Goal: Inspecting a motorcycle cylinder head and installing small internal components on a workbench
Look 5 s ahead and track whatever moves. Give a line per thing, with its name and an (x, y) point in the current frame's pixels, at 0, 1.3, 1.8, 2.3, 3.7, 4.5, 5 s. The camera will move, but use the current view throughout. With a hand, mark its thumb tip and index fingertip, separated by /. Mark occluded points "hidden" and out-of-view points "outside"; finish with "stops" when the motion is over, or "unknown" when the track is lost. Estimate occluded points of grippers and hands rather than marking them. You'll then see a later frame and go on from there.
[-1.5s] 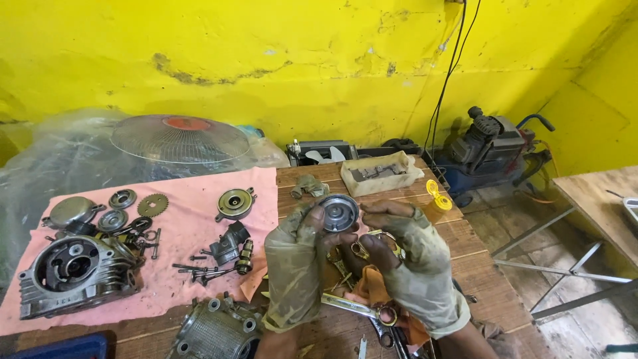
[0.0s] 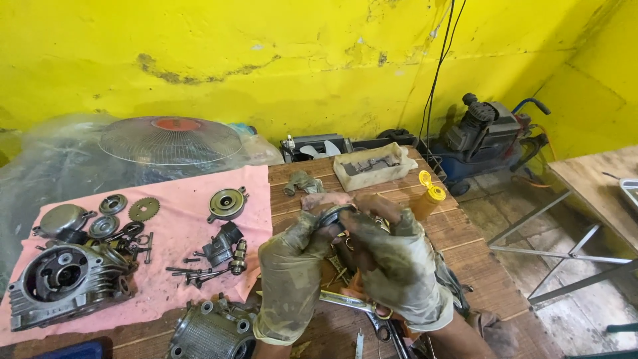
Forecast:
round metal tappet cap: (334, 215) (332, 227) (336, 230) (346, 224) (319, 213) (325, 216) (346, 234)
left hand: (326, 223)/(330, 212) (340, 219)/(335, 202) (342, 225)/(339, 203) (338, 234)/(344, 208) (322, 189)/(332, 175) (308, 217)/(318, 196) (342, 239)/(343, 209)
right hand: (373, 246)/(349, 219) (353, 238)/(357, 218) (359, 245)/(359, 232) (358, 246)/(363, 220) (455, 192)/(458, 173) (445, 206)/(447, 182) (373, 240)/(362, 223)

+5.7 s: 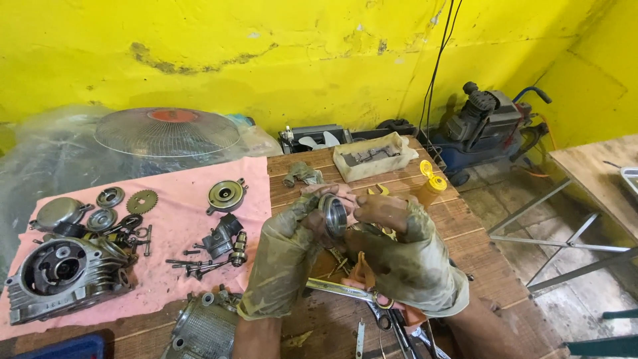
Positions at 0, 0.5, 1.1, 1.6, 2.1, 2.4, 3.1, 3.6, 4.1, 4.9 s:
round metal tappet cap: (334, 216) (339, 219) (326, 211) (329, 212) (325, 268) (343, 348) outside outside outside outside
left hand: (324, 211)/(336, 193) (325, 223)/(337, 194) (322, 208)/(321, 191) (324, 203)/(333, 198) (332, 286)/(337, 274) (318, 349)/(328, 339) outside outside outside outside
right hand: (350, 237)/(343, 235) (381, 228)/(355, 207) (369, 241)/(354, 215) (375, 227)/(360, 210) (342, 268)/(342, 254) (351, 357)/(352, 320) outside/(256, 351) outside outside/(246, 341) (303, 282)/(300, 316)

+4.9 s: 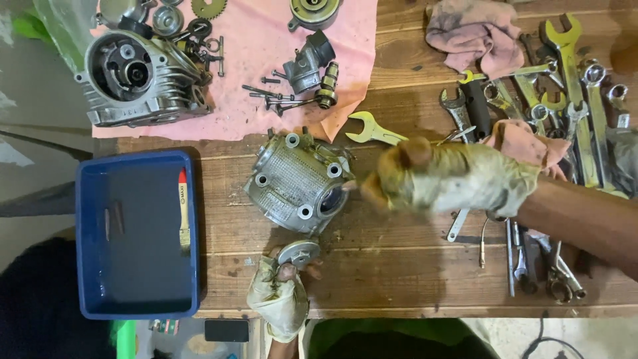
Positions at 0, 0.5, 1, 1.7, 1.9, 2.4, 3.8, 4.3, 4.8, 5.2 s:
round metal tappet cap: (299, 254) (293, 253) (293, 253) (274, 257) (270, 255) (281, 256) (282, 257) (323, 264) (336, 263) (333, 263)
left hand: (289, 262)/(290, 249) (287, 265)/(290, 258) (286, 265)/(284, 259) (276, 267)/(268, 261) (268, 268)/(254, 259) (274, 268)/(271, 238) (270, 269)/(273, 271) (311, 284)/(302, 264) (286, 282)/(313, 251) (320, 252)/(322, 253)
right hand: (419, 147)/(404, 188) (369, 195)/(333, 200) (353, 242)/(330, 203) (364, 248)/(337, 200) (335, 266)/(327, 238) (389, 255)/(368, 241) (352, 277)/(329, 246) (313, 287)/(317, 264) (336, 246)/(335, 247) (331, 281)/(327, 244)

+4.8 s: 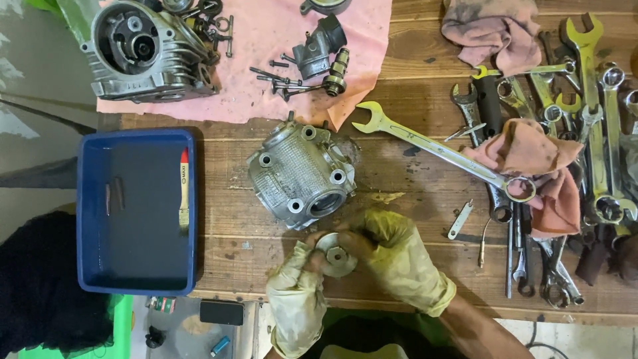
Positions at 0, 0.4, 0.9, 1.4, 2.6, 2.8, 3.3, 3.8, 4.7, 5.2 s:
round metal tappet cap: (336, 254) (333, 253) (342, 251) (329, 235) (335, 248) (346, 250) (348, 229) (359, 235) (367, 236) (357, 240)
left hand: (284, 269)/(314, 240) (321, 242)/(323, 243) (327, 257)/(329, 238) (313, 245)/(312, 229) (325, 257)/(314, 235) (322, 251)/(337, 240) (334, 240)/(326, 223) (345, 247)/(339, 229) (354, 246)/(346, 224) (359, 248)/(359, 224)
right hand: (338, 236)/(337, 237) (330, 271)/(329, 234) (342, 235)/(359, 247) (342, 243)/(334, 214) (355, 248)/(343, 237) (353, 245)/(344, 241) (359, 248)/(362, 203) (357, 240)/(348, 231) (379, 255)/(354, 212) (367, 237)/(359, 236)

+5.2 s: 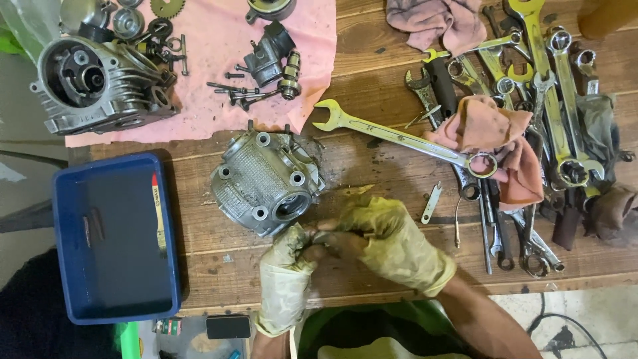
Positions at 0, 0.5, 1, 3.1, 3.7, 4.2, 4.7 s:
round metal tappet cap: (325, 239) (331, 232) (323, 226) (308, 223) stops
left hand: (330, 246)/(328, 222) (325, 241)/(319, 228) (318, 241)/(309, 219) (315, 238)/(304, 231) (308, 230)/(302, 225) stops
right hand: (328, 235)/(324, 235) (337, 218)/(335, 211) (336, 225)/(335, 212) (335, 231)/(321, 229) (333, 256)/(329, 219) (320, 243)/(313, 231) (326, 250)/(320, 228)

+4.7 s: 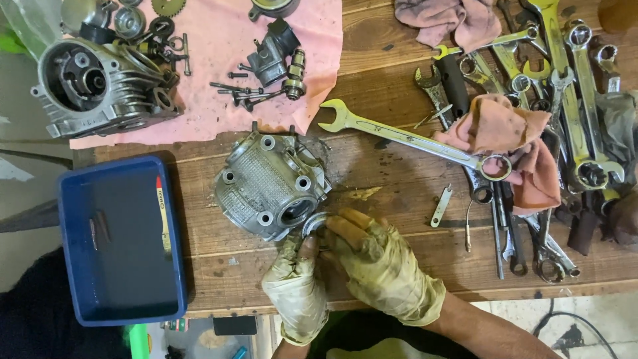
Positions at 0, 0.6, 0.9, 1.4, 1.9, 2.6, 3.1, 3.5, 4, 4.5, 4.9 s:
round metal tappet cap: (316, 225) (317, 226) (315, 223) (318, 229) (310, 226) (311, 238) (319, 239) (331, 234) (336, 263) (345, 238) (354, 224)
left hand: (312, 239)/(306, 231) (313, 239)/(306, 230) (312, 238)/(308, 233) (306, 242)/(300, 235) (304, 242)/(293, 232) (309, 240)/(300, 231) (314, 249)/(310, 233) (323, 244)/(315, 227) (318, 244)/(304, 211) (233, 274)/(214, 263) (258, 239)/(227, 188)
right hand: (334, 256)/(328, 234) (328, 250)/(323, 230) (327, 255)/(321, 226) (332, 258)/(321, 228) (331, 250)/(321, 245) (336, 250)/(330, 254) (344, 254)/(325, 264) (339, 242)/(334, 221) (333, 298)/(328, 232) (337, 268)/(346, 211) (350, 252)/(363, 206)

